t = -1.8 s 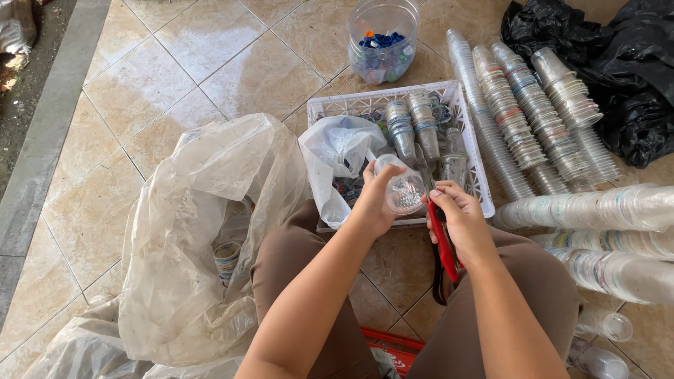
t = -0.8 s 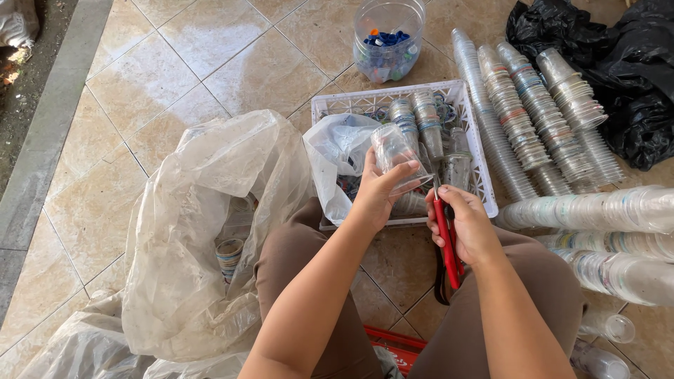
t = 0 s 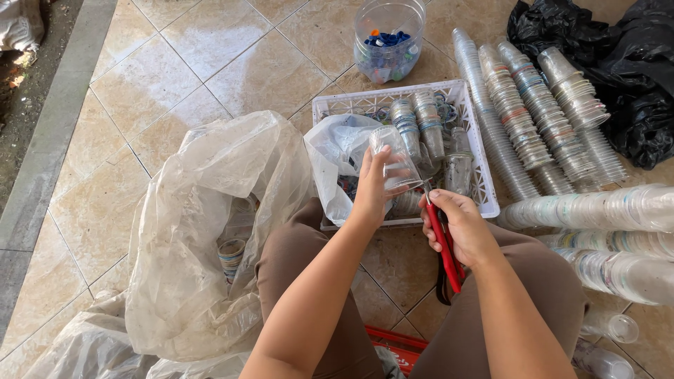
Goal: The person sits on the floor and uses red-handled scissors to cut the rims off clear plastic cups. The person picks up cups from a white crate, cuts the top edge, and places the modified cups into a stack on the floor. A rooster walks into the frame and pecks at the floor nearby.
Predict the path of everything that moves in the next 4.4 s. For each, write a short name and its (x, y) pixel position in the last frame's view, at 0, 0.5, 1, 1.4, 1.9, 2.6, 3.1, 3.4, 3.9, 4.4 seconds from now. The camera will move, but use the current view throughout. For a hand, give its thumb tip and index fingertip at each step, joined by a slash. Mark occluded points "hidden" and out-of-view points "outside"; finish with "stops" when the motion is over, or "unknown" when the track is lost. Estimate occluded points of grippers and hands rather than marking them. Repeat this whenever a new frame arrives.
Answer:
left hand: (389, 145)/(379, 143) (381, 150)/(369, 143) (390, 152)/(372, 145) (383, 148)/(366, 145) (383, 145)/(366, 144) (387, 144)/(366, 140) (390, 151)/(368, 146) (388, 149)/(366, 145) (392, 153)/(384, 141) (402, 155)/(377, 145)

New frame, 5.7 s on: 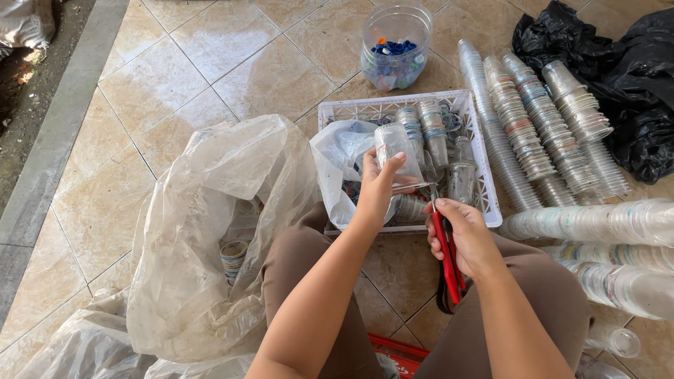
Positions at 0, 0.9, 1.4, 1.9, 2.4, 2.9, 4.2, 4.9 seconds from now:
red-handled scissors: (443, 235) (449, 233) (449, 233) (447, 234) (448, 235) (467, 227) (449, 230) (451, 229)
left hand: (400, 154)/(385, 148) (402, 156)/(384, 151) (408, 159)/(384, 155) (407, 152)/(381, 149) (416, 154)/(384, 144) (401, 146)/(375, 143) (385, 156)/(400, 152) (406, 151)/(384, 146)
right hand: (439, 200)/(429, 207) (444, 199)/(433, 208) (443, 197)/(432, 206) (441, 197)/(429, 209) (443, 198)/(431, 208) (472, 188)/(455, 197) (454, 191)/(441, 204) (453, 188)/(455, 182)

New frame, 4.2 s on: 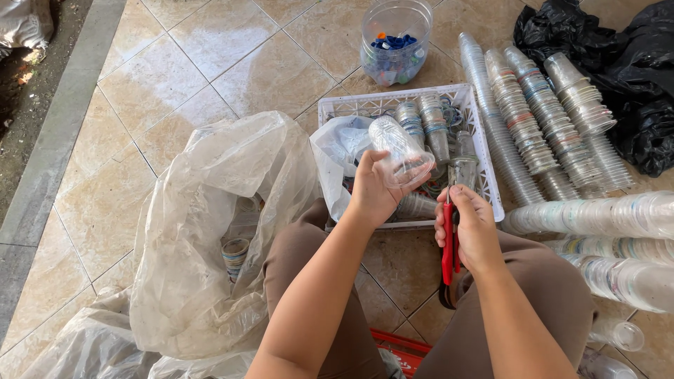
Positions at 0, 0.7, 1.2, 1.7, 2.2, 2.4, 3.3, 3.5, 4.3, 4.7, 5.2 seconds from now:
clear plastic cup: (400, 153) (408, 151) (430, 180) (428, 179) (431, 194) (433, 192) (416, 173) (417, 173) (416, 177) (403, 160) (407, 160)
red-handled scissors: (449, 226) (451, 225) (460, 218) (465, 213) (469, 212) (469, 212) (460, 213) (456, 215) (462, 210) (448, 218) (445, 229)
left hand: (384, 152)/(399, 148) (405, 147)/(383, 142) (406, 151)/(400, 139) (412, 162)/(422, 149) (426, 173)/(429, 165) (426, 175)/(429, 169) (400, 166)/(420, 143) (398, 163)/(418, 140) (420, 157)/(393, 152) (396, 148)/(400, 144) (405, 154)/(403, 143)
right hand: (454, 187)/(441, 200) (453, 184)/(455, 178) (446, 189)/(449, 193) (449, 188)/(453, 190) (457, 185)/(457, 183) (455, 188)/(456, 186) (450, 194)/(451, 188) (441, 194)/(445, 188) (449, 191)/(449, 192) (454, 189)/(441, 187) (444, 194)/(434, 196)

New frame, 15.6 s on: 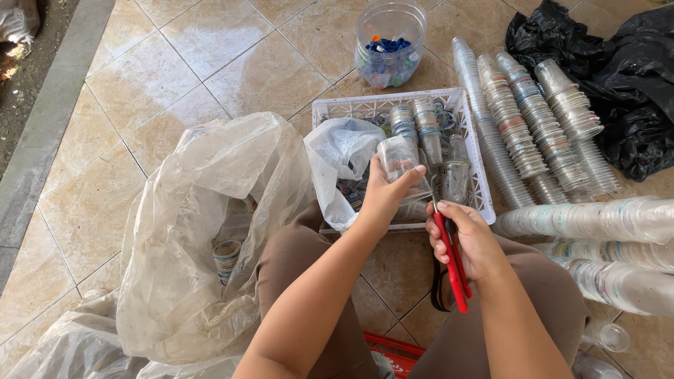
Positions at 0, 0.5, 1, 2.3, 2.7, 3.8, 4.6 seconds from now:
clear plastic cup: (403, 171) (398, 169) (397, 169) (398, 158) stops
left hand: (424, 167)/(389, 153) (409, 153)/(382, 153) (408, 153)/(379, 154) (400, 155)/(386, 143) (406, 156)/(389, 144) (390, 143)/(394, 148) (389, 143)/(392, 147)

